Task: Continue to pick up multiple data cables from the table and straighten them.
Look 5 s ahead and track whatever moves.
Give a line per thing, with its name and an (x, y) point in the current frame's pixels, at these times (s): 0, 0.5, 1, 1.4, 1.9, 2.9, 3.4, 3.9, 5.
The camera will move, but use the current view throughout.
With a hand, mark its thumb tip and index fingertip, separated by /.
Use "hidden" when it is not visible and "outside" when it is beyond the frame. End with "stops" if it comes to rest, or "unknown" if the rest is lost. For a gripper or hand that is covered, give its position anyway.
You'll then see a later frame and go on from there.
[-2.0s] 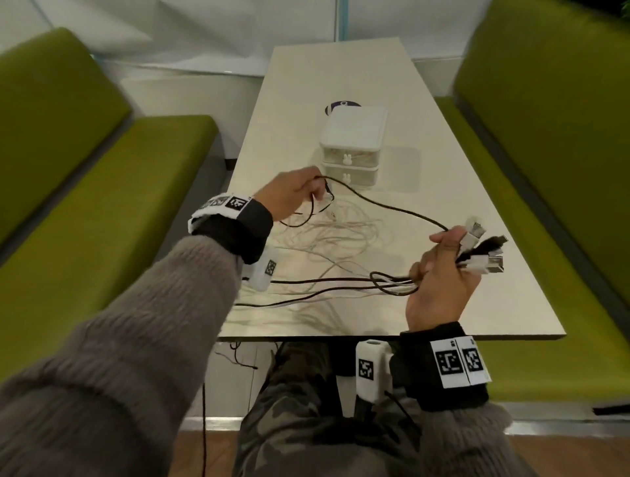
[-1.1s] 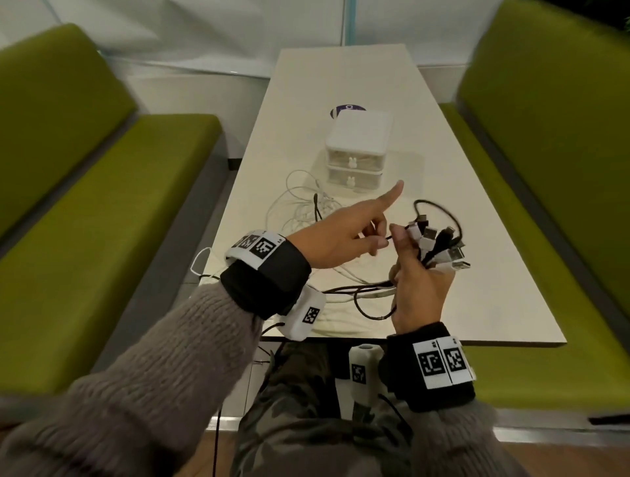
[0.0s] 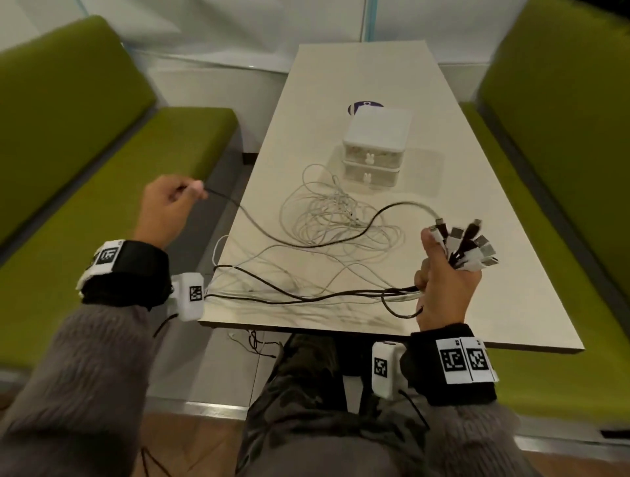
bundle of black and white data cables: (423, 287) (388, 290) (401, 296) (382, 285) (375, 297) (408, 265) (403, 277) (408, 278) (413, 284)
black data cable: (320, 244) (347, 230) (318, 256) hidden hidden hidden hidden hidden hidden
white data cable: (330, 214) (330, 214) (330, 214) (330, 214) (330, 214) (330, 214) (330, 214) (330, 214) (401, 154)
left hand: (201, 183)/(208, 195) (364, 230)/(367, 207) (260, 186)/(263, 206) (353, 234)/(343, 195) (408, 258)/(422, 235) (227, 231)/(209, 239) (271, 273)/(276, 237) (247, 272)/(253, 240) (385, 62)/(393, 38)
right hand: (427, 232)/(440, 244) (392, 260)/(385, 261) (404, 259)/(412, 269) (381, 236)/(382, 259) (419, 270)/(389, 235) (446, 218)/(464, 254) (429, 234)/(441, 261) (444, 228)/(451, 261) (437, 246)/(442, 266)

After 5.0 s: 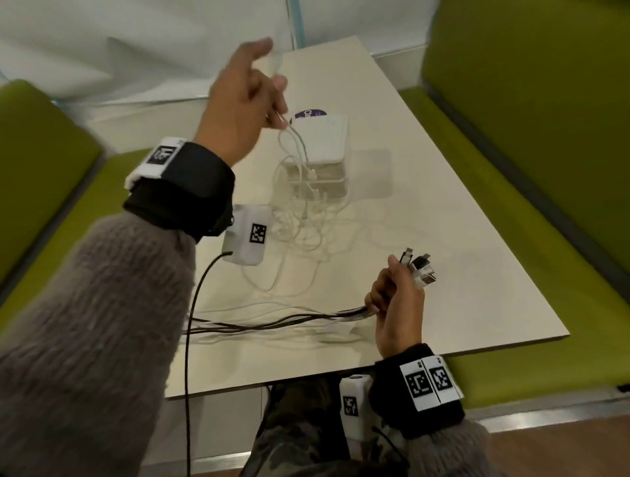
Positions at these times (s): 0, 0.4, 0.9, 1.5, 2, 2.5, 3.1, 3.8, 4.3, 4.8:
bundle of black and white data cables: (372, 309) (363, 305) (355, 299) (360, 292) (364, 294) (393, 292) (339, 307) (374, 305) (354, 310) (370, 310)
white data cable: (303, 187) (313, 218) (300, 246) (293, 248) (308, 229) (300, 229) (338, 262) (323, 214) (380, 221) (357, 258)
left hand: (275, 82)/(277, 54) (300, 238)/(334, 223) (319, 312)/(314, 326) (309, 300)/(305, 308) (271, 182)/(285, 186) (222, 189)/(218, 197) (333, 238)/(330, 252) (257, 230)/(269, 237) (347, 239)/(354, 234) (301, 270)/(306, 272)
right hand: (389, 260)/(397, 285) (374, 248)/(360, 259) (372, 246)/(364, 263) (387, 247)/(376, 257) (410, 240)/(392, 262) (446, 245)/(426, 264) (340, 250)/(341, 265) (400, 247)/(390, 260) (345, 252)/(348, 252) (386, 249)/(387, 247)

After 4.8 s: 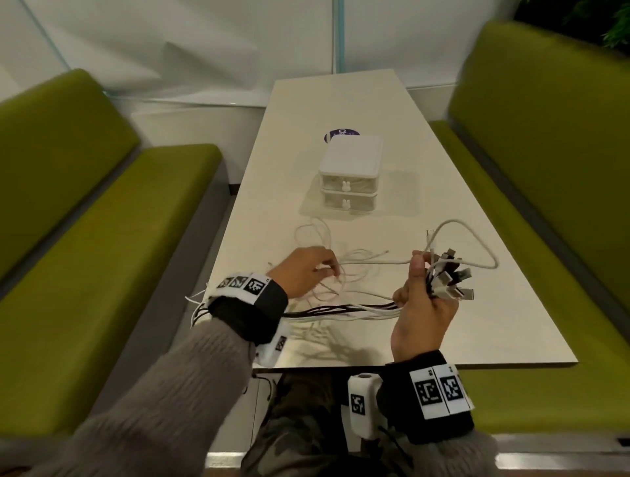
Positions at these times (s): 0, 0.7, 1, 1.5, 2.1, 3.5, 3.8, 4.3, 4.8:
bundle of black and white data cables: (399, 309) (407, 307) (406, 305) (382, 311) (388, 310) (385, 292) (406, 300) stops
white data cable: (389, 263) (395, 234) (383, 210) (371, 202) (262, 253) hidden hidden hidden hidden
left hand: (332, 269)/(336, 272) (329, 186)/(330, 184) (315, 176)/(317, 186) (378, 245)/(385, 264) (123, 224)/(144, 239) (162, 253)/(154, 265) (193, 301)/(179, 305) (204, 327)/(206, 298) (282, 212)/(283, 214)
right hand: (419, 256)/(420, 254) (448, 263)/(436, 274) (440, 257)/(430, 268) (381, 256)/(376, 269) (414, 250)/(399, 275) (462, 227)/(447, 275) (469, 237)/(455, 280) (465, 240)/(450, 276) (462, 243)/(436, 272)

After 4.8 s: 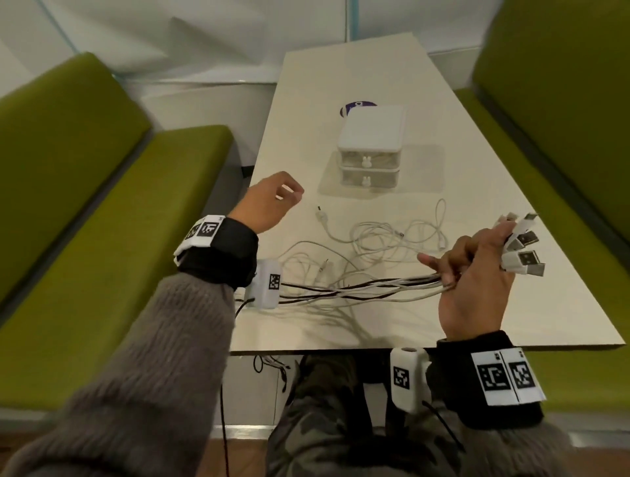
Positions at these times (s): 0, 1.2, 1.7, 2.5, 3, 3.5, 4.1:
bundle of black and white data cables: (438, 283) (441, 282) (427, 276) (440, 269) (452, 279) (423, 274) (440, 284)
white data cable: (382, 238) (382, 238) (362, 148) (335, 241) (330, 251) (355, 249) (388, 248)
left hand: (301, 192)/(302, 193) (344, 232)/(335, 229) (308, 7)/outside (432, 244)/(431, 264) (309, 251)/(306, 252) (360, 211)/(350, 228) (339, 251)/(327, 260)
right hand: (505, 218)/(475, 251) (495, 224)/(463, 262) (447, 246)/(445, 242) (455, 230)/(426, 238) (529, 227)/(496, 242) (415, 227)/(422, 228) (476, 249)/(476, 251)

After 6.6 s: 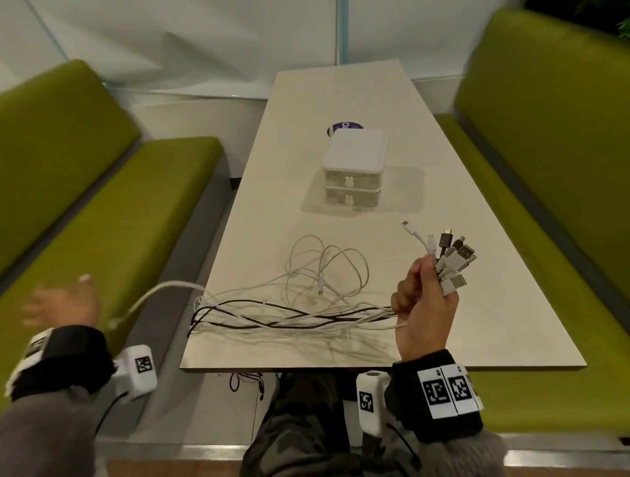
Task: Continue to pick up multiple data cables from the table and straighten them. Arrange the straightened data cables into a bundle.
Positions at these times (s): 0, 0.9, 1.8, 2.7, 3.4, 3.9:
bundle of black and white data cables: (397, 313) hidden (393, 322) (391, 313) (393, 300) (409, 296)
white data cable: (325, 270) (325, 270) (343, 107) (374, 244) (350, 249) (276, 254)
left hand: (84, 267)/(55, 289) (451, 266)/(457, 266) (311, 101)/(320, 116) (350, 212)/(359, 205) (383, 275)/(355, 297) (229, 258)/(233, 266)

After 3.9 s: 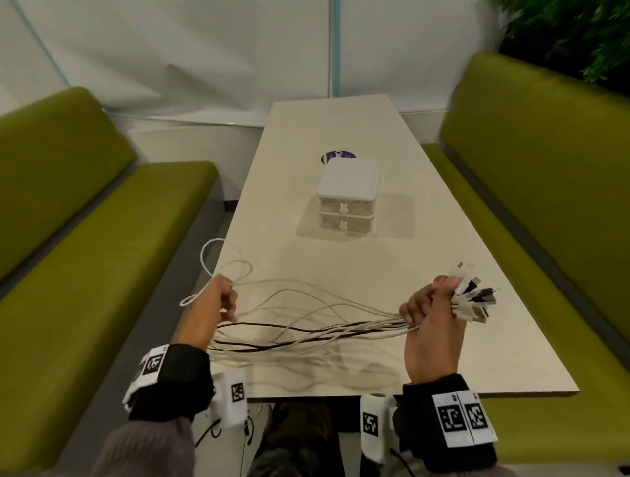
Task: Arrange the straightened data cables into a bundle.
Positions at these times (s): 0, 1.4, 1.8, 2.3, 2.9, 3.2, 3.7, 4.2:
bundle of black and white data cables: (406, 323) (392, 341) (387, 345) (377, 348) (363, 357) (256, 378) (70, 418) (60, 432)
white data cable: (276, 281) (331, 296) (323, 276) (343, 311) (155, 356) (106, 389) (68, 414) (29, 442)
left hand: (225, 284)/(230, 293) (285, 300)/(277, 314) (262, 282)/(263, 298) (337, 314)/(319, 328) (66, 358)/(56, 372) (65, 427)/(26, 379) (30, 381)/(67, 352) (13, 456)/(9, 422)
right hand: (456, 271)/(434, 294) (402, 286)/(400, 289) (401, 279)/(396, 284) (369, 286)/(360, 290) (346, 287)/(340, 277) (200, 340)/(233, 324) (43, 382)/(26, 395) outside/(19, 380)

